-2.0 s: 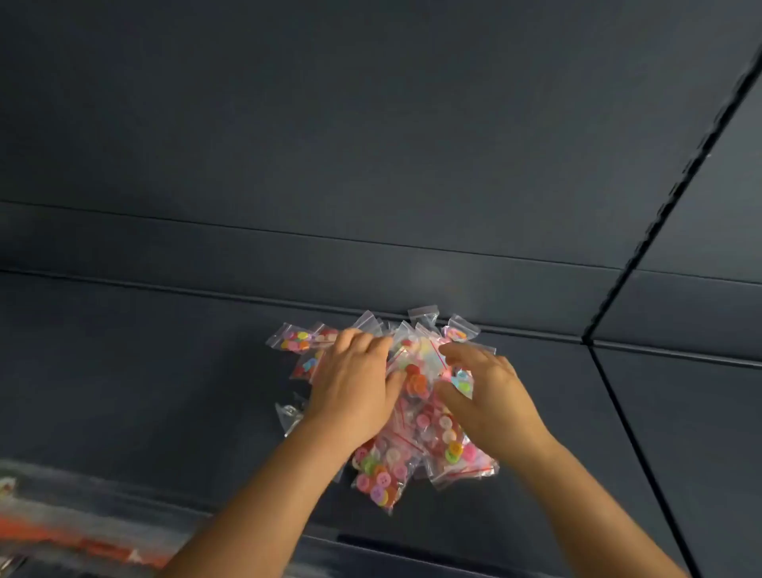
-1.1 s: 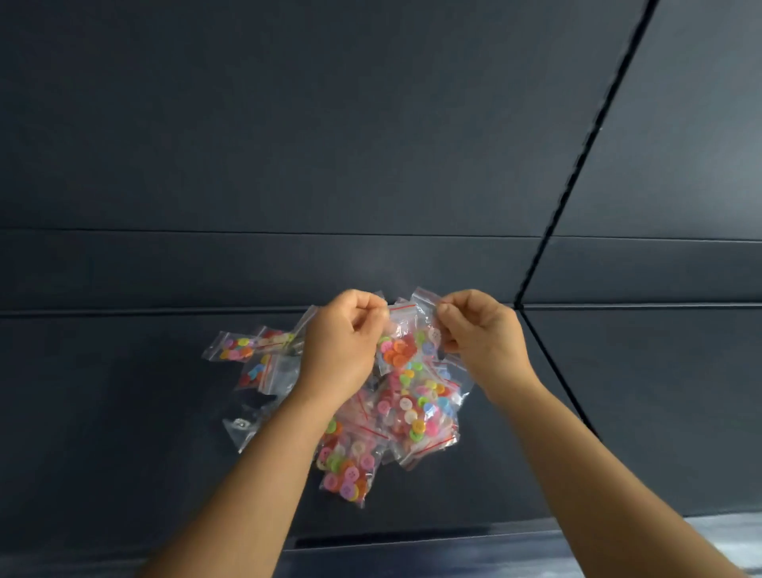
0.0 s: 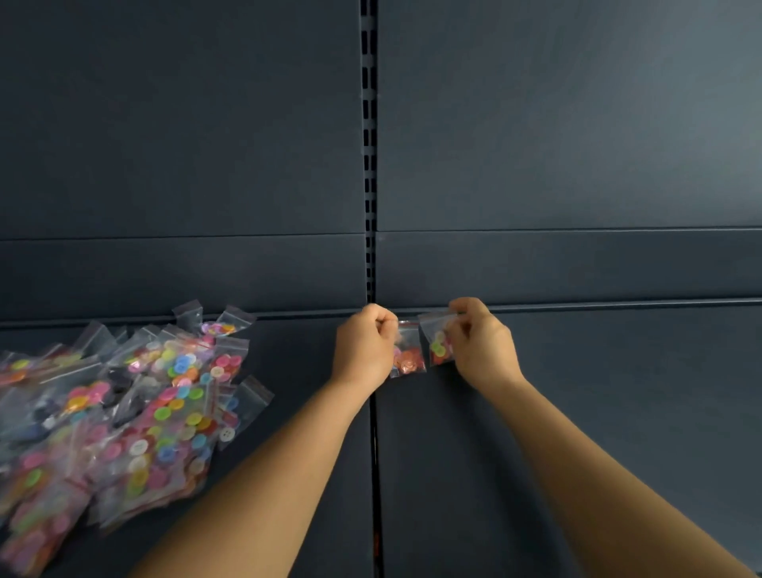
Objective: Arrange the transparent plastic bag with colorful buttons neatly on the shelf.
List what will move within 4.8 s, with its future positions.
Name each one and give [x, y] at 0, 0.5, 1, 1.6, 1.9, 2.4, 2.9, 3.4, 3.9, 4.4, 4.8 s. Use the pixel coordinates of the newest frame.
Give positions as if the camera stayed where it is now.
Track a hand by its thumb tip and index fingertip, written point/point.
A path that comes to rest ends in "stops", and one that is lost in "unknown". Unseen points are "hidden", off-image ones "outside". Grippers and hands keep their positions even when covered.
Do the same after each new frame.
clear bag of mostly orange buttons: [407, 352] [403, 338] [409, 331] [409, 335] [401, 334] stops
clear bag of multicolored buttons: hidden hidden hidden hidden hidden hidden hidden hidden [158, 402] [328, 395] [476, 390]
clear bag of multicolored buttons: hidden hidden hidden hidden hidden [166, 403] [176, 405] [174, 399] [222, 378] [385, 384] [528, 381]
left hand: [386, 320]/[398, 324] [404, 355]/[415, 330] [406, 340]/[411, 328] [408, 345]/[395, 305] [327, 375]/[313, 326] [165, 429]/[138, 377] [159, 434]/[144, 386] [140, 451]/[145, 416] [119, 399]/[123, 372] [310, 379]/[311, 390] [463, 380]/[467, 373]
right hand: [455, 324]/[450, 304] [449, 349]/[436, 344] [439, 333]/[433, 327] [418, 347]/[424, 310] [341, 383]/[348, 326] [197, 427]/[211, 375] [196, 414]/[214, 396] [205, 401]/[210, 376] [259, 360]/[238, 363] [404, 366]/[400, 352] [541, 366]/[540, 341]

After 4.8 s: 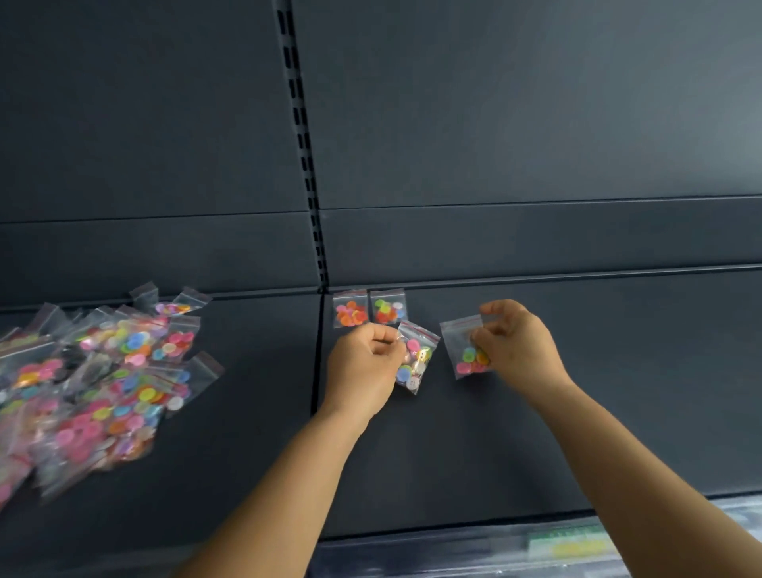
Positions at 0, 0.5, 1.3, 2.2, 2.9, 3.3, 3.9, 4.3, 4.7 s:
clear bag of multicolored buttons: [414, 355] [451, 337] [430, 302] stops
clear bag of multicolored buttons: [467, 347] [482, 336] [460, 306] [452, 300] [463, 303] stops
clear bag of pink and green buttons: hidden hidden hidden hidden hidden hidden [113, 400] [146, 370] [258, 374]
clear bag of multicolored buttons: hidden hidden hidden hidden hidden [147, 396] [143, 387] [163, 379] [296, 369]
left hand: [400, 345]/[404, 339] [443, 339]/[448, 313] [431, 339]/[441, 290] [428, 329]/[426, 281] [184, 402]/[163, 343] [114, 419]/[111, 378] [94, 408]/[89, 398] [118, 371]/[101, 398] [233, 350]/[243, 363]
right hand: [477, 332]/[478, 309] [498, 326]/[488, 308] [462, 313]/[454, 310] [444, 319]/[438, 295] [210, 389]/[217, 333] [146, 403]/[167, 364] [159, 382]/[158, 381] [168, 353]/[151, 361] [308, 345]/[295, 352]

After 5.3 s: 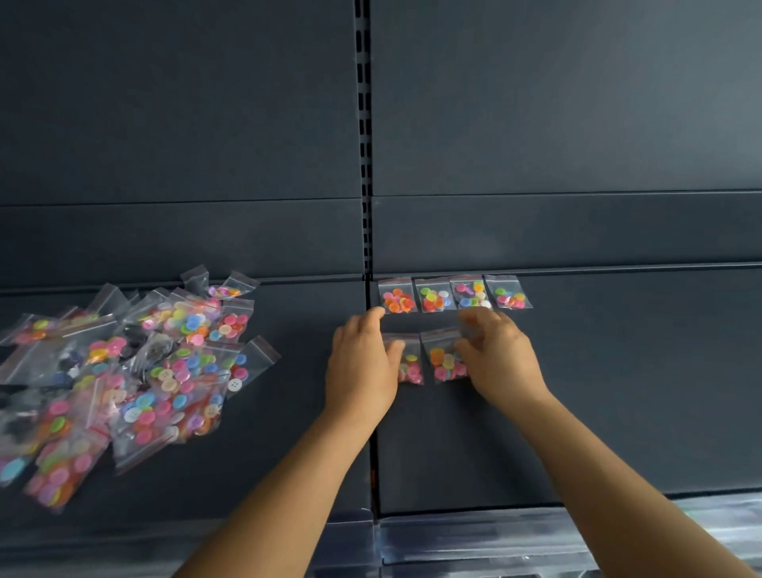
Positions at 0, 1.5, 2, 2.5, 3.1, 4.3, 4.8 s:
clear bag of pink and green buttons: [408, 361] [411, 340] [403, 338] stops
clear bag of multicolored buttons: [445, 356] [435, 338] stops
clear bag of green and pink buttons: hidden hidden hidden hidden hidden [394, 329] [494, 343]
clear bag of multicolored buttons: hidden hidden hidden [204, 364] [200, 364] [436, 325] [540, 333]
left hand: [396, 334]/[381, 304] [404, 349]/[404, 311] [240, 359]/[227, 310] [173, 370]/[178, 350] [181, 371]/[174, 351] [388, 304]/[390, 317] [495, 330]/[482, 306]
right hand: [462, 340]/[460, 314] [419, 338]/[416, 309] [260, 358]/[257, 311] [207, 379]/[220, 338] [214, 366]/[213, 359] [406, 323]/[416, 313] [547, 324]/[540, 325]

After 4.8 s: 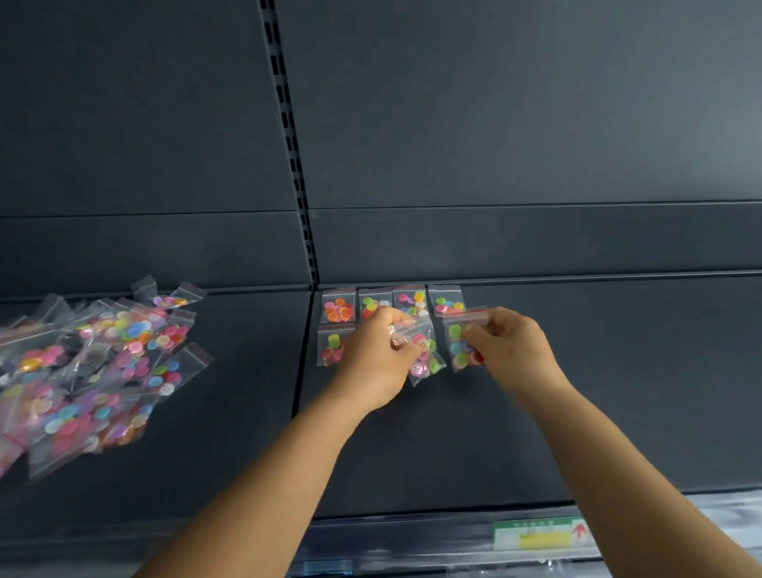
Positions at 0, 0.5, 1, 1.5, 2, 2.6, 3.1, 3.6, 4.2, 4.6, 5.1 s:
clear bag of multicolored buttons: [466, 341] [458, 349] [450, 342] [449, 339] [459, 340] stops
clear bag of pink and blue buttons: hidden hidden hidden hidden hidden hidden [104, 408] [99, 412] [93, 392] [201, 387] [331, 401]
clear bag of pink and purple buttons: hidden hidden hidden hidden hidden hidden hidden [137, 388] [140, 353] [240, 376] [373, 394]
left hand: [418, 337]/[409, 314] [433, 353]/[434, 342] [421, 351]/[428, 341] [419, 351]/[427, 320] [302, 362]/[282, 313] [106, 416]/[108, 378] [118, 421]/[91, 355] [93, 425]/[94, 378] [85, 388]/[85, 389] [205, 383]/[203, 384] [326, 379]/[323, 373]
right hand: [472, 332]/[464, 333] [462, 360]/[453, 344] [460, 341]/[452, 345] [455, 340]/[450, 338] [310, 361]/[312, 317] [141, 397]/[143, 364] [133, 408]/[166, 367] [129, 401]/[144, 396] [153, 376]/[129, 366] [250, 377]/[239, 382] [384, 387]/[394, 365]

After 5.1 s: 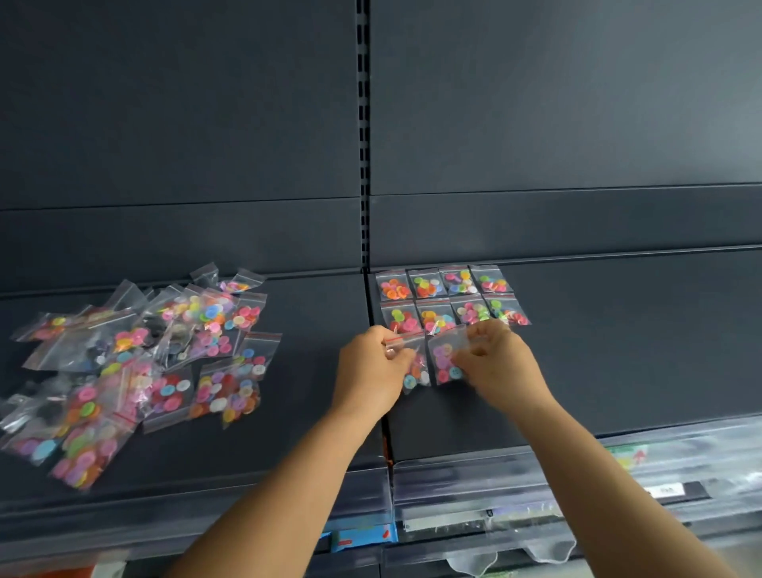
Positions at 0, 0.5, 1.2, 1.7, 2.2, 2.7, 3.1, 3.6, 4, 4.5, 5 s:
clear bag of multicolored buttons: [212, 393] [212, 393] [212, 393] [212, 393] [218, 390] [223, 387] [223, 385] [276, 340] [408, 333] [498, 353] [496, 355]
clear bag of multicolored buttons: [240, 399] [240, 399] [240, 399] [240, 399] [240, 399] [245, 393] [244, 394] [292, 338] [441, 331] [532, 352] [528, 352]
left hand: [407, 344]/[402, 340] [423, 365]/[422, 347] [427, 367]/[423, 344] [385, 368]/[378, 327] [237, 387]/[218, 347] [220, 388]/[215, 372] [225, 387]/[217, 356] [290, 347]/[264, 302] [412, 327]/[414, 331] [503, 342]/[486, 308] [509, 355]/[499, 346]
right hand: [458, 349]/[463, 331] [447, 370]/[438, 358] [446, 361]/[435, 351] [395, 357]/[388, 324] [258, 375]/[250, 338] [240, 387]/[253, 368] [249, 377]/[253, 382] [299, 333]/[297, 331] [444, 329]/[442, 327] [537, 336]/[540, 308] [523, 351]/[508, 341]

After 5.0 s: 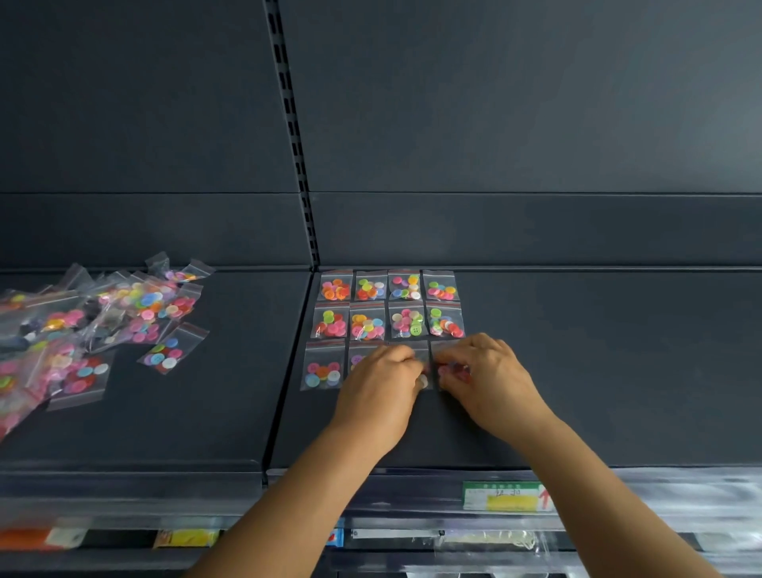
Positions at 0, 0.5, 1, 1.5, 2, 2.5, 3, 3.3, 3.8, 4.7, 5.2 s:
clear bag of multicolored buttons: hidden hidden hidden hidden hidden hidden [88, 367] [218, 392] [310, 429] [306, 437] [277, 438]
clear bag of multicolored buttons: [173, 347] [173, 347] [173, 347] [173, 347] [130, 366] [154, 367] [181, 349] [286, 382] [358, 430] [342, 435] [311, 444]
left hand: [424, 368]/[422, 358] [419, 368]/[419, 349] [286, 364]/[279, 321] [114, 376]/[104, 332] [79, 386]/[99, 349] [73, 362]/[83, 336] [125, 342]/[129, 351] [236, 366]/[242, 371] [314, 396]/[315, 397] [317, 422]/[320, 384] [120, 412]/[122, 359]
right hand: [443, 366]/[432, 354] [441, 363]/[436, 353] [294, 364]/[294, 314] [139, 376]/[144, 331] [111, 379]/[107, 377] [131, 371]/[165, 334] [190, 336]/[177, 338] [296, 363]/[293, 357] [371, 408]/[369, 394] [342, 419]/[346, 412] [122, 414]/[130, 358]

